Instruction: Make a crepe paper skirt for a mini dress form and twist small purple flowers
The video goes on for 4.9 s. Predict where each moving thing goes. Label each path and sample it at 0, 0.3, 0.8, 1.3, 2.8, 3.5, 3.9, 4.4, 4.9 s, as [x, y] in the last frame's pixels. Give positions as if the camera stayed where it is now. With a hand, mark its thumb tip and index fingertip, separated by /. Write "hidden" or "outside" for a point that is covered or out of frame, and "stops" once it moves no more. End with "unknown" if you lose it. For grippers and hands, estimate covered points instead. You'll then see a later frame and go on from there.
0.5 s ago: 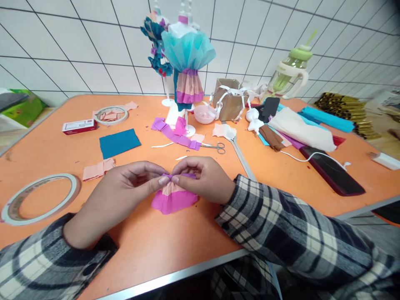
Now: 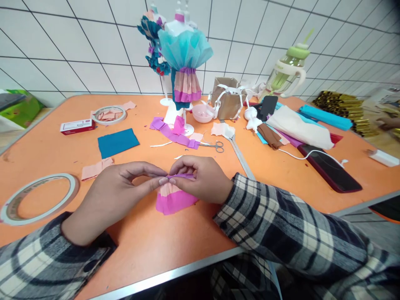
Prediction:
pink, peach and purple pleated crepe paper piece: [174, 196] [172, 188] [170, 194] [169, 193] [169, 197] [170, 195] [170, 197] [171, 199] [169, 196]
left hand: [169, 179]/[166, 178] [159, 171]/[164, 168] [165, 177]/[164, 183] [165, 180]/[164, 182] [166, 182]/[167, 182] [167, 180]/[165, 183] [168, 183]/[167, 186] [170, 182]/[169, 183] [166, 180]/[165, 183]
right hand: [172, 181]/[170, 178] [176, 175]/[173, 173] [170, 181]/[169, 169] [170, 181]/[170, 180] [169, 181]/[173, 180] [168, 180]/[168, 174] [171, 182]/[169, 180] [173, 183]/[172, 181] [170, 180]/[169, 177]

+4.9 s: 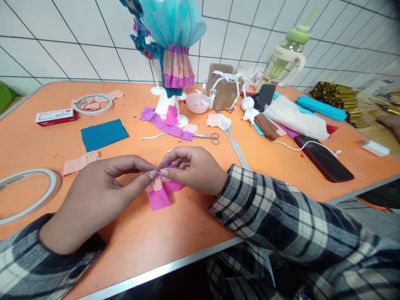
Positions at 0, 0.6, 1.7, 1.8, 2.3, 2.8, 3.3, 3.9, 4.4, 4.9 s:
pink, peach and purple pleated crepe paper piece: [161, 190] [161, 189] [148, 157] [159, 180] [164, 166] [170, 151] [157, 161] [158, 169] [156, 172] [150, 173]
right hand: [160, 173]/[160, 171] [157, 174]/[161, 172] [165, 152]/[164, 161] [172, 137]/[159, 169] [167, 169]/[166, 150] [171, 153]/[178, 129] [162, 154]/[164, 156] [168, 152]/[170, 155] [173, 155]/[172, 153] [165, 154]/[170, 159]

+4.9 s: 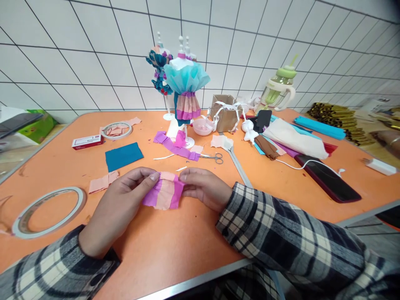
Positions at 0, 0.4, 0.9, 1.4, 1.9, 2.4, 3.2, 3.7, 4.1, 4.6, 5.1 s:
pink, peach and purple pleated crepe paper piece: [164, 192] [172, 186] [170, 187] [171, 187] [171, 190] [174, 186] [156, 180] [153, 182] [152, 183] [146, 185] [150, 189]
small metal scissors: [213, 157] [213, 157] [213, 157] [213, 157] [213, 157] [213, 157] [206, 156] [209, 162] [205, 157] [182, 208] [180, 206]
left hand: [162, 174]/[161, 180] [162, 176]/[166, 170] [165, 179]/[164, 172] [163, 179]/[165, 170] [168, 185]/[167, 177] [173, 184]/[173, 175] [158, 178]/[159, 168] [154, 180]/[156, 170] [156, 180]/[157, 171] [160, 181]/[155, 175] [165, 188]/[159, 178]
right hand: [178, 176]/[181, 179] [177, 182]/[182, 173] [176, 184]/[179, 165] [176, 189]/[176, 160] [177, 185]/[178, 162] [178, 179]/[180, 163] [213, 160]/[206, 157] [220, 167]/[216, 166] [211, 164]/[207, 163] [172, 232]/[186, 220] [170, 236]/[182, 222]

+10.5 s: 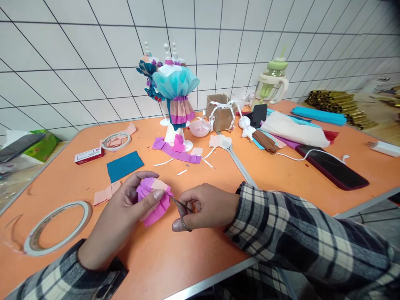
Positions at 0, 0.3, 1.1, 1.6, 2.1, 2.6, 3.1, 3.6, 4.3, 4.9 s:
small metal scissors: [181, 208] [182, 210] [182, 210] [183, 209] [183, 207] [182, 206] [181, 204] [184, 204] [201, 166] [199, 175]
right hand: [169, 237]/[186, 222] [170, 239]/[186, 224] [172, 238]/[183, 225] [173, 233]/[178, 219] [173, 229]/[177, 209] [172, 230]/[180, 214] [174, 227]/[181, 219] [175, 226]/[179, 219] [199, 175]/[193, 158] [205, 181]/[199, 171]

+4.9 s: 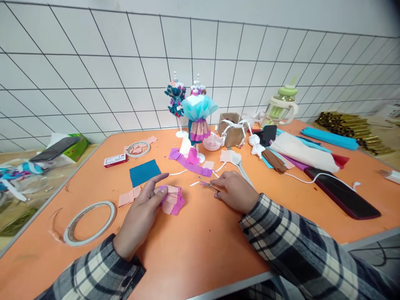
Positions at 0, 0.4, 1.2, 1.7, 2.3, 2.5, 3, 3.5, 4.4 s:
pink, peach and purple pleated crepe paper piece: [171, 199] [171, 208] [177, 212] [181, 202] [181, 218] [182, 209] [182, 202] [183, 208] [187, 207]
small metal scissors: [211, 187] [207, 187] hidden hidden [202, 178] stops
left hand: [167, 185]/[168, 176] [170, 187]/[170, 183] [177, 194]/[174, 184] [178, 193]/[181, 195] [185, 208]/[184, 214] [185, 207]/[186, 206] [181, 201]/[182, 202] [178, 198]/[176, 200] [184, 196]/[183, 199]
right hand: [216, 193]/[210, 183] [214, 198]/[205, 182] [188, 197]/[187, 184] [188, 195]/[189, 193] [186, 202]/[184, 197] [185, 202]/[187, 202] [187, 198]/[185, 197] [180, 203]/[185, 202] [183, 197]/[184, 192]

